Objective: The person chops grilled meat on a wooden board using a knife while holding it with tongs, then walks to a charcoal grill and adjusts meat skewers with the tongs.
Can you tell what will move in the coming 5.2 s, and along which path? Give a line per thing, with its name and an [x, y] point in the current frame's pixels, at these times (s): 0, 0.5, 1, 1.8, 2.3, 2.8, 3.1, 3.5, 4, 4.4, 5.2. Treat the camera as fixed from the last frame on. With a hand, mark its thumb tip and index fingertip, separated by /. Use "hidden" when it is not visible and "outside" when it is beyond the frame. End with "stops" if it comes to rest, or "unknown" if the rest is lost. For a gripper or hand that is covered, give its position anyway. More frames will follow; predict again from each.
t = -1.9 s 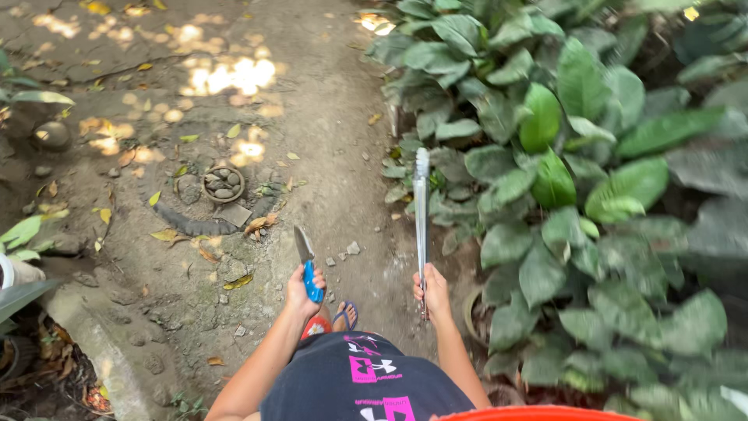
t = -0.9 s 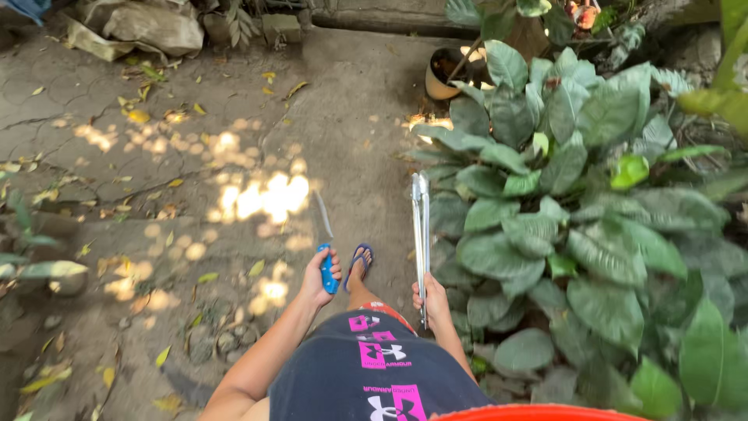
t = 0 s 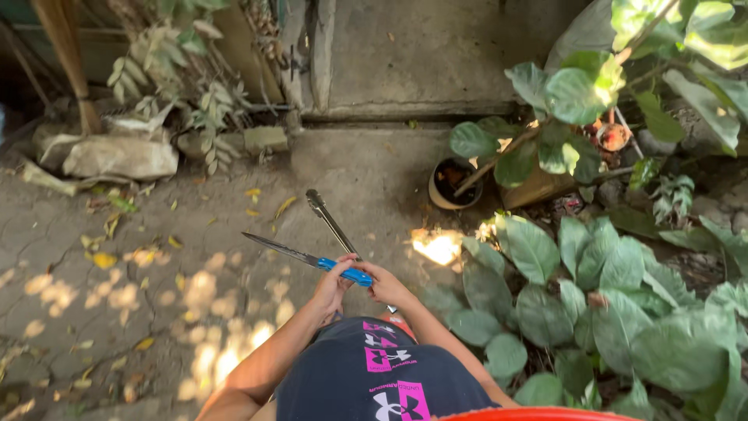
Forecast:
blue-handled knife: [311, 260] [378, 102] [417, 11] outside outside outside outside outside outside outside outside
metal tongs: [346, 244] [398, 102] [410, 4] outside outside outside outside outside outside outside outside
left hand: [347, 263]/[354, 257] [398, 110]/[397, 108] [429, 14]/[424, 23] outside outside outside outside outside outside outside outside
right hand: [365, 281]/[350, 266] [407, 107]/[403, 123] [415, 25]/[414, 30] outside outside outside outside outside outside outside outside

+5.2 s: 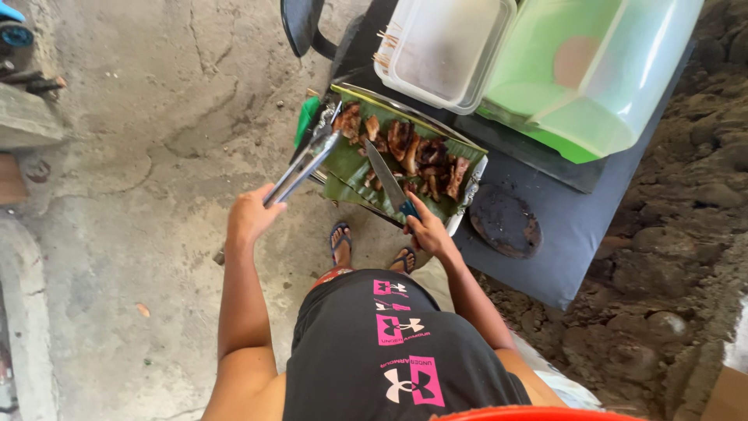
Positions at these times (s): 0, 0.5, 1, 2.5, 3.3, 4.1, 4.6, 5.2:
blue-handled knife: [390, 184] [372, 164] [371, 164] [542, 255] [515, 241] [506, 233] [505, 239] [505, 243]
metal tongs: [288, 181] [289, 187] [289, 182] [426, 202] [453, 207] [453, 202] [453, 203] [444, 219]
piece of grilled meat: [348, 120] [348, 120] [348, 120] [500, 211] [511, 222] stops
left hand: [281, 205]/[273, 188] [280, 204]/[283, 201] [277, 202]/[278, 198] [408, 207]/[418, 194] [448, 215]/[457, 201] [451, 203]/[462, 198] [444, 209]/[463, 201] [439, 226]/[453, 213]
right hand: [409, 218]/[410, 191] [383, 196]/[387, 170] [382, 193]/[385, 168] [510, 282]/[527, 275] [505, 276]/[514, 265] [494, 271]/[507, 260] [493, 277]/[506, 266] [495, 280]/[507, 270]

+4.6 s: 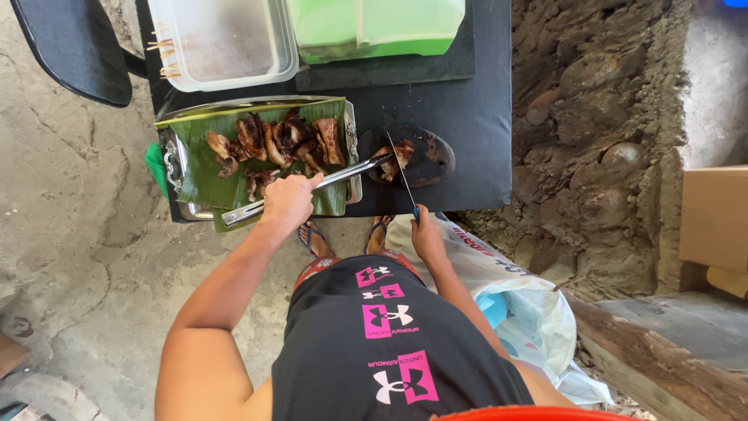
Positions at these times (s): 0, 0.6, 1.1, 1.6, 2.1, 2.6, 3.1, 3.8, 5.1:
blue-handled knife: [404, 178] [407, 181] [415, 215] [424, 212] [402, 191] [398, 180] [398, 167] [389, 208] [397, 184]
metal tongs: [311, 186] [314, 205] [311, 213] [304, 219] [309, 215] [308, 212] [299, 220] [303, 183] [296, 206]
left hand: [305, 197]/[322, 177] [311, 215]/[320, 194] [311, 226]/[310, 202] [302, 230]/[305, 206] [308, 225]/[316, 202] [308, 222]/[313, 200] [299, 229]/[301, 205] [306, 195]/[310, 170] [297, 216]/[305, 194]
right hand: [412, 220]/[418, 203] [415, 222]/[421, 206] [428, 247]/[433, 233] [439, 247]/[443, 231] [410, 233]/[415, 219] [405, 224]/[411, 206] [406, 203]/[412, 189] [401, 246]/[407, 232] [408, 222]/[414, 204]

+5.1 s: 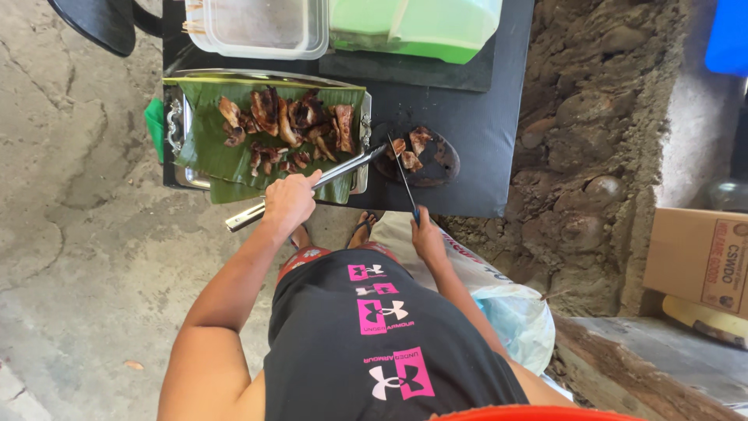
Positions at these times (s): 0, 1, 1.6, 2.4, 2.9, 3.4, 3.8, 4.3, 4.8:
blue-handled knife: [404, 180] [414, 172] [408, 173] [402, 156] [419, 196] [437, 216] [439, 199] [434, 204] [425, 181]
metal tongs: [310, 185] [309, 189] [321, 180] [321, 181] [322, 180] [341, 185] [341, 188] stops
left hand: [309, 194]/[320, 175] [310, 197]/[317, 173] [323, 189]/[331, 169] [322, 191]/[330, 170] [322, 191]/[330, 167] [343, 193]/[352, 173] [344, 197]/[354, 177] stops
right hand: [410, 219]/[418, 202] [415, 215]/[423, 202] [410, 216]/[419, 203] [403, 193]/[411, 180] [421, 240]/[430, 226] [438, 257]/[446, 245] [437, 239]/[446, 230] [440, 244]/[447, 231] [435, 228]/[442, 213]

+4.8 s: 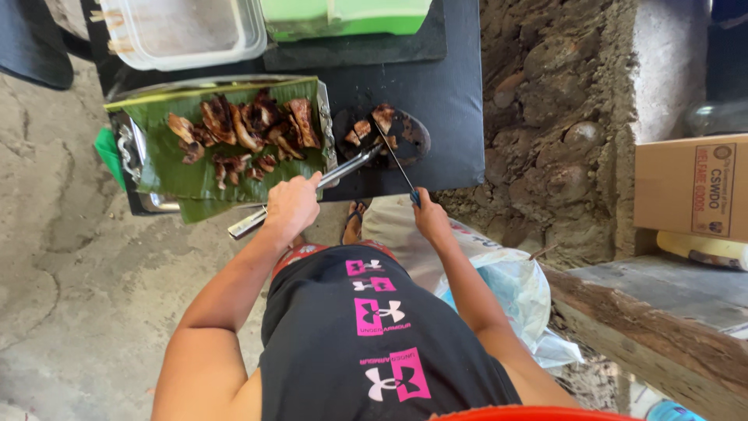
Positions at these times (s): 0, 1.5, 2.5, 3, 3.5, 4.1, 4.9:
blue-handled knife: [396, 161] [392, 194] [388, 174] [387, 169] [389, 172] [377, 163] [389, 185]
metal tongs: [310, 188] [302, 189] [303, 186] [300, 192] [297, 199] [297, 191] [299, 190]
left hand: [311, 196]/[320, 174] [303, 199]/[307, 175] [300, 196]/[310, 171] [304, 202]/[307, 179] [301, 207]/[305, 184] [297, 200]/[304, 176] [299, 200]/[305, 176]
right hand: [415, 207]/[419, 191] [397, 235]/[401, 225] [394, 218]/[400, 203] [395, 211]/[403, 194] [395, 216]/[403, 201] [380, 207]/[389, 190] [394, 225]/[402, 211]

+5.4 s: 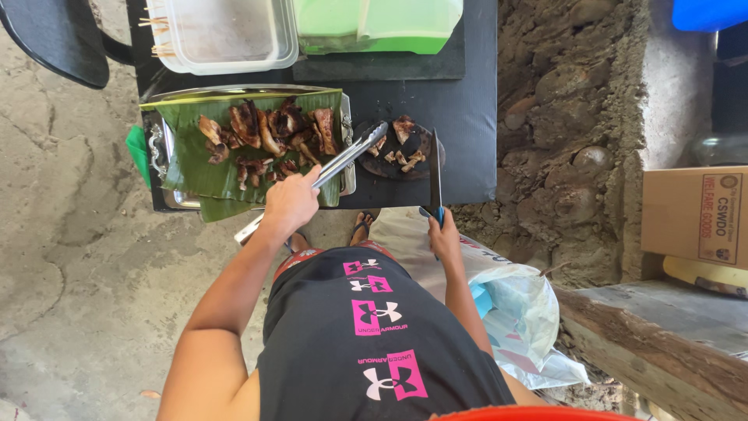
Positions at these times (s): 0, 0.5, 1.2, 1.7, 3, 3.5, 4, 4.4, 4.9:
blue-handled knife: [436, 185] [431, 151] [421, 172] [410, 171] [413, 166] [418, 175] [414, 174] [423, 176] [416, 176]
metal tongs: [314, 180] [326, 177] [331, 173] [333, 175] [330, 172] [334, 173] [329, 171] [333, 163] [325, 172]
left hand: [316, 193]/[318, 167] [333, 187]/[330, 163] [334, 183]/[337, 155] [338, 182]/[344, 156] [337, 181]/[343, 155] [339, 184]/[345, 156] [331, 176]/[340, 153] [334, 171]/[347, 146] [325, 179]/[340, 156]
right hand: [431, 218]/[435, 211] [441, 184]/[447, 172] [428, 215]/[433, 200] [415, 216]/[423, 201] [422, 203]/[428, 188] [425, 214]/[431, 201] [423, 218]/[429, 205] [429, 218]/[433, 207] [427, 214]/[432, 200]

